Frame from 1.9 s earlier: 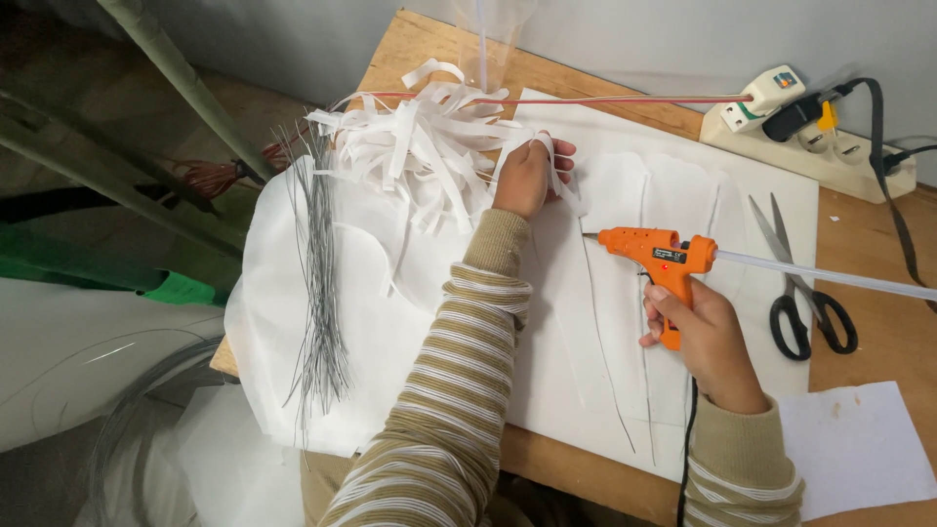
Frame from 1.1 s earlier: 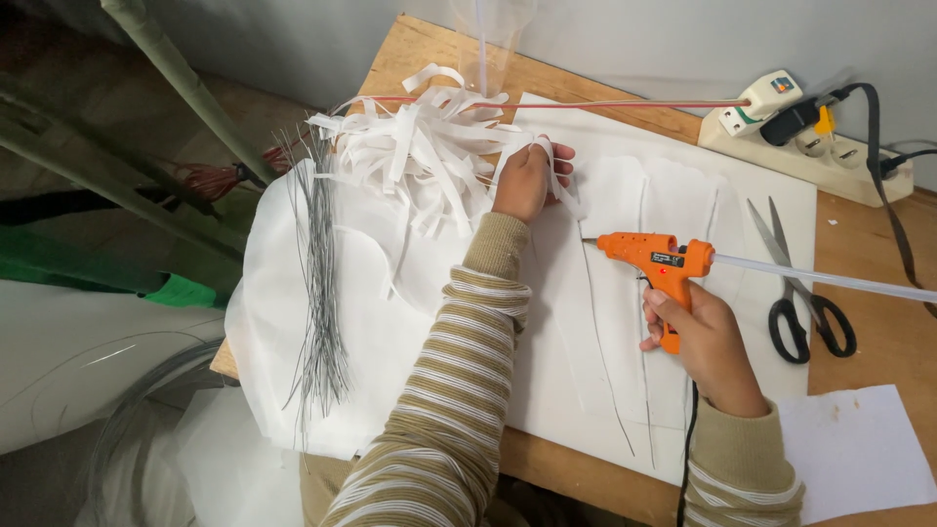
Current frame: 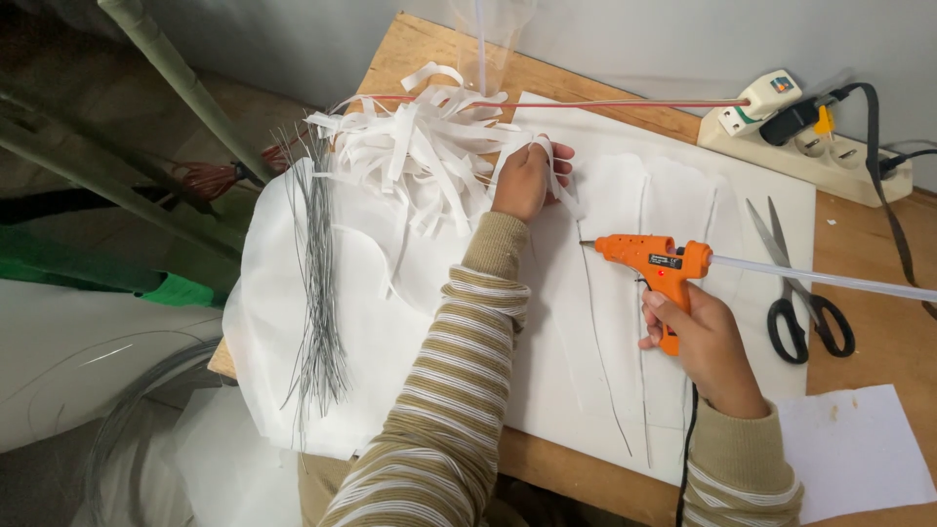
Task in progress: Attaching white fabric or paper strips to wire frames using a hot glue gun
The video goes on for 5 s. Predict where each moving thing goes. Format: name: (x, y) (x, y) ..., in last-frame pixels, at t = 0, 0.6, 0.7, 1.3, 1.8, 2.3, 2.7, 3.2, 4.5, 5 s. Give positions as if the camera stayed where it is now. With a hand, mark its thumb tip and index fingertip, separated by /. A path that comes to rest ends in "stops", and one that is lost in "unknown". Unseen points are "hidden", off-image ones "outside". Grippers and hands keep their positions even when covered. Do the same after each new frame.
orange hot glue gun: (660, 266) (658, 265) (659, 265) (662, 266) (663, 266) (663, 356) (824, 461) (887, 462) (884, 476) (884, 476)
white fabric strip: (548, 151) (548, 150) (548, 150) (547, 150) (548, 150) (552, 150) (555, 152) (574, 162) (607, 243) (604, 278)
left hand: (538, 144)/(570, 156) (537, 144)/(571, 156) (538, 144)/(570, 156) (538, 144)/(570, 155) (538, 143)/(570, 155) (545, 139)/(572, 158) (549, 138)/(575, 156) (576, 158)/(605, 149) (579, 192)/(586, 191) (574, 201)/(579, 198)
right hand: (650, 291)/(645, 315) (648, 289)/(645, 315) (650, 289)/(646, 316) (652, 292)/(650, 322) (652, 292)/(644, 308) (663, 398)/(649, 380) (842, 499)/(806, 478) (881, 478)/(857, 523) (610, 222)/(605, 217) (601, 264)/(595, 259)

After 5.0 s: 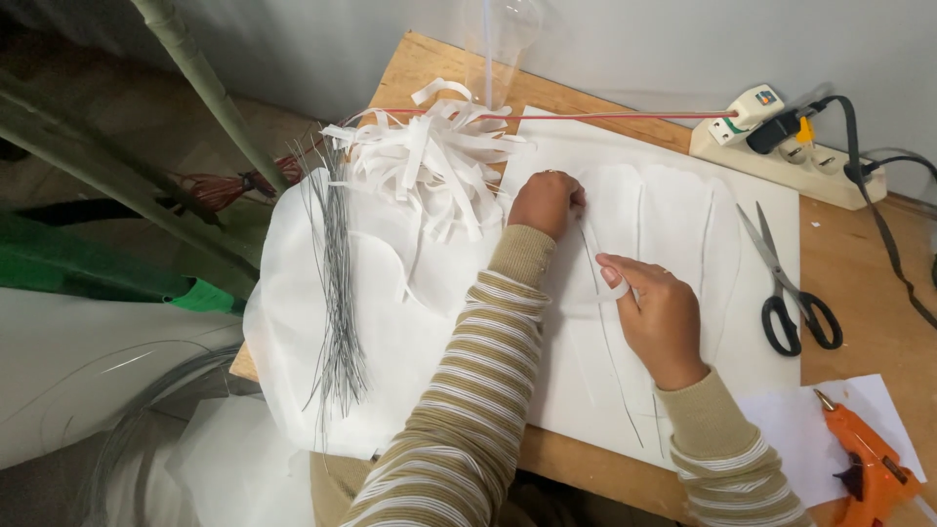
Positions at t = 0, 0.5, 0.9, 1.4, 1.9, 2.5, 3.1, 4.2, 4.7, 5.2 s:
white fabric strip: (608, 281) (602, 291) (598, 296) stops
left hand: (574, 209)/(579, 207) (573, 213)/(574, 209) (575, 212)/(572, 203) (580, 230)/(573, 210) (590, 263)/(580, 199) (587, 269)/(580, 196) (589, 271)/(580, 194) (593, 282)/(581, 188) stops
right hand: (606, 267)/(600, 263) (597, 281)/(588, 274) (593, 292)/(585, 285) (596, 301)/(581, 290) (648, 298)/(613, 284) (627, 267)/(595, 252) (614, 248)/(587, 230) (611, 252)/(589, 223) (640, 278)/(603, 236) (638, 272)/(600, 232)

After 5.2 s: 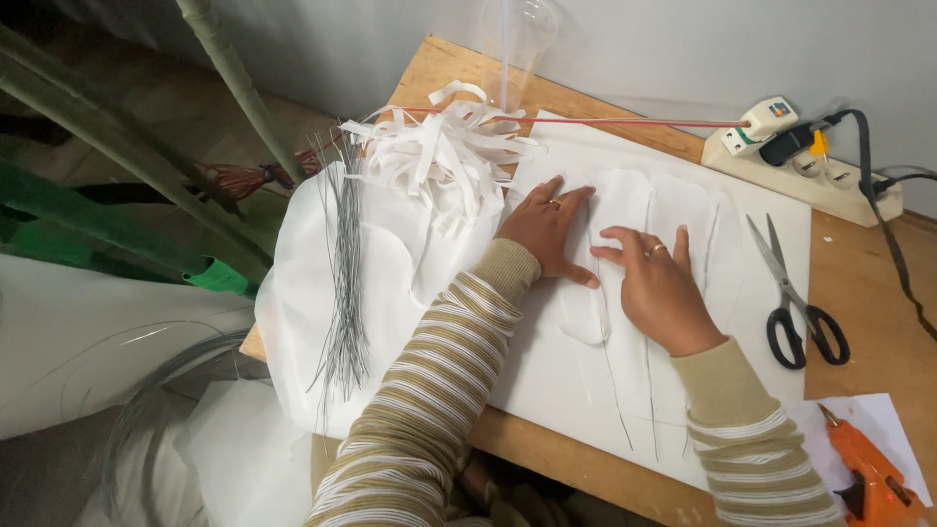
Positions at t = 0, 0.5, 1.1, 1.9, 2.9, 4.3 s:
left hand: (597, 288)/(590, 193) (598, 288)/(592, 192) (597, 285)/(592, 193) (595, 286)/(591, 194) (593, 285)/(591, 187) (661, 467)/(653, 469)
right hand: (643, 278)/(607, 236) (640, 248)/(603, 225) (629, 265)/(596, 232) (637, 291)/(598, 254) (624, 291)/(592, 252) outside

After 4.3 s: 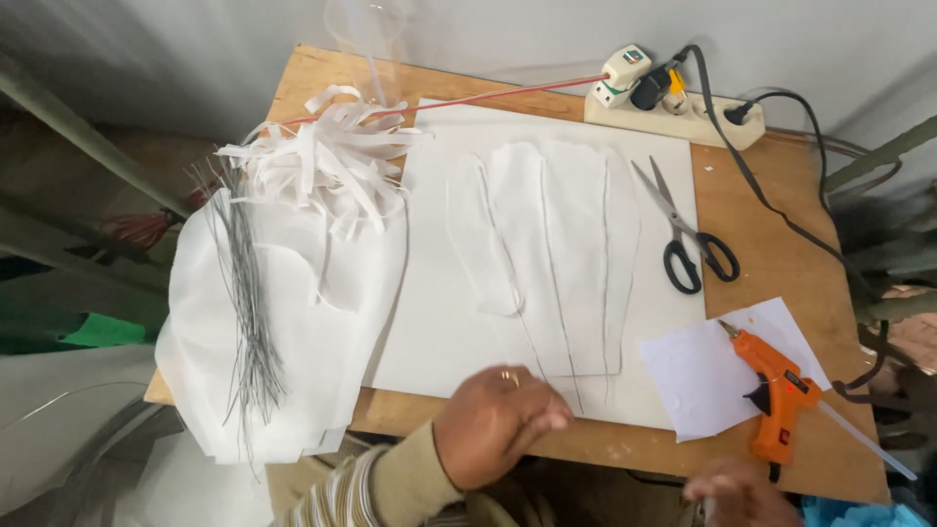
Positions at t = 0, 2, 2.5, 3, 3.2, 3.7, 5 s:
left hand: (568, 417)/(565, 421) (550, 481)/(554, 498) (573, 523)/(533, 513) (581, 508)/(532, 520) (579, 503)/(546, 513) (582, 510)/(539, 517) (583, 375)/(593, 405)

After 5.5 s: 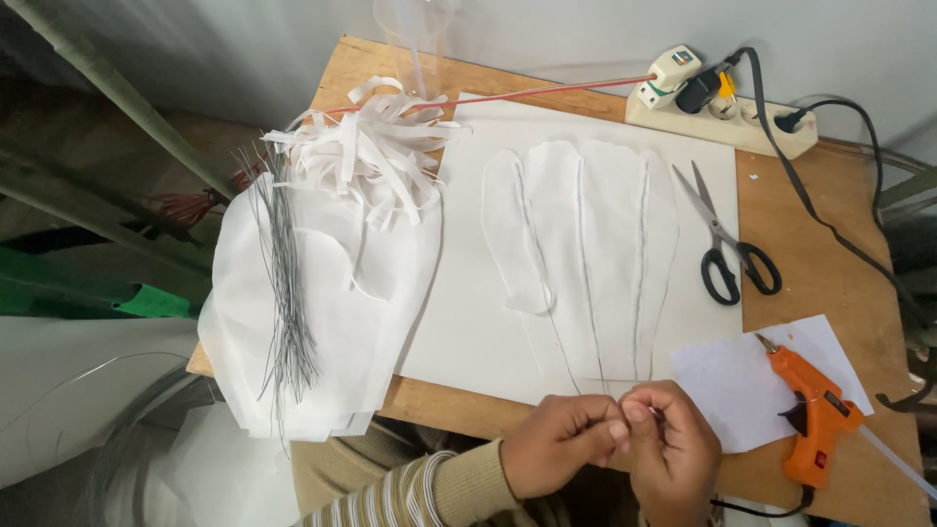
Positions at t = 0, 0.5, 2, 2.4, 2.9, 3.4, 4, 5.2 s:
orange hot glue gun: (818, 398) (818, 398) (818, 398) (818, 398) (825, 407) (814, 436) (647, 337) (578, 230)
white fabric strip: (543, 278) (543, 278) (543, 278) (547, 290) (531, 249) (524, 210) (516, 180) (505, 167)
left hand: (621, 425)/(621, 450) (597, 483)/(595, 484) (582, 518)/(574, 501) (513, 317)/(532, 305) (530, 282)/(537, 283) (526, 221)/(537, 217) (507, 178)/(517, 172) (495, 169)/(501, 163)
right hand: (642, 401)/(624, 415) (660, 459)/(665, 460) (731, 512)/(716, 495) (809, 451)/(845, 484) (813, 446)/(807, 464) (787, 480)/(776, 491) (644, 406)/(624, 350) (606, 269)/(596, 255)

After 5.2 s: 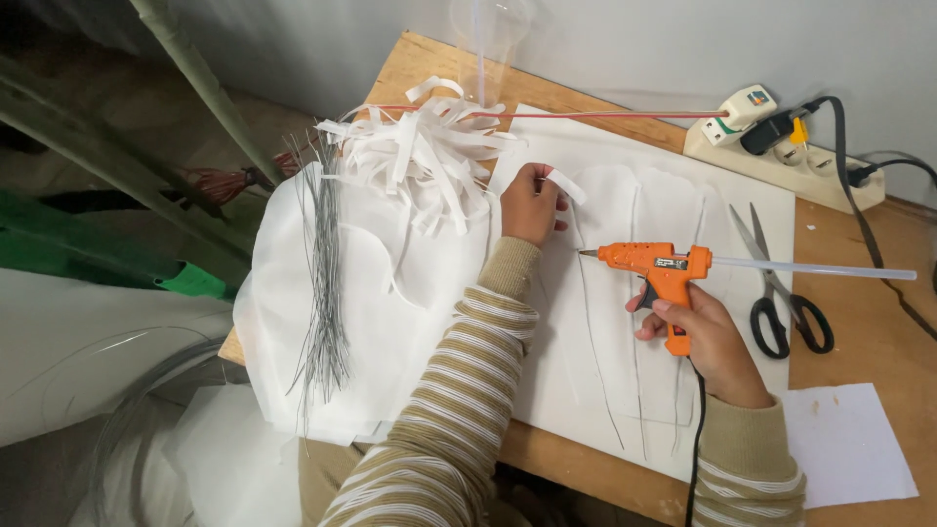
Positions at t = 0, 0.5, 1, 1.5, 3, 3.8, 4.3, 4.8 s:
right hand: (659, 303)/(647, 287) (653, 299)/(639, 286) (655, 305)/(641, 294) (653, 301)/(639, 291) (645, 305)/(632, 300) (643, 301)/(633, 311) stops

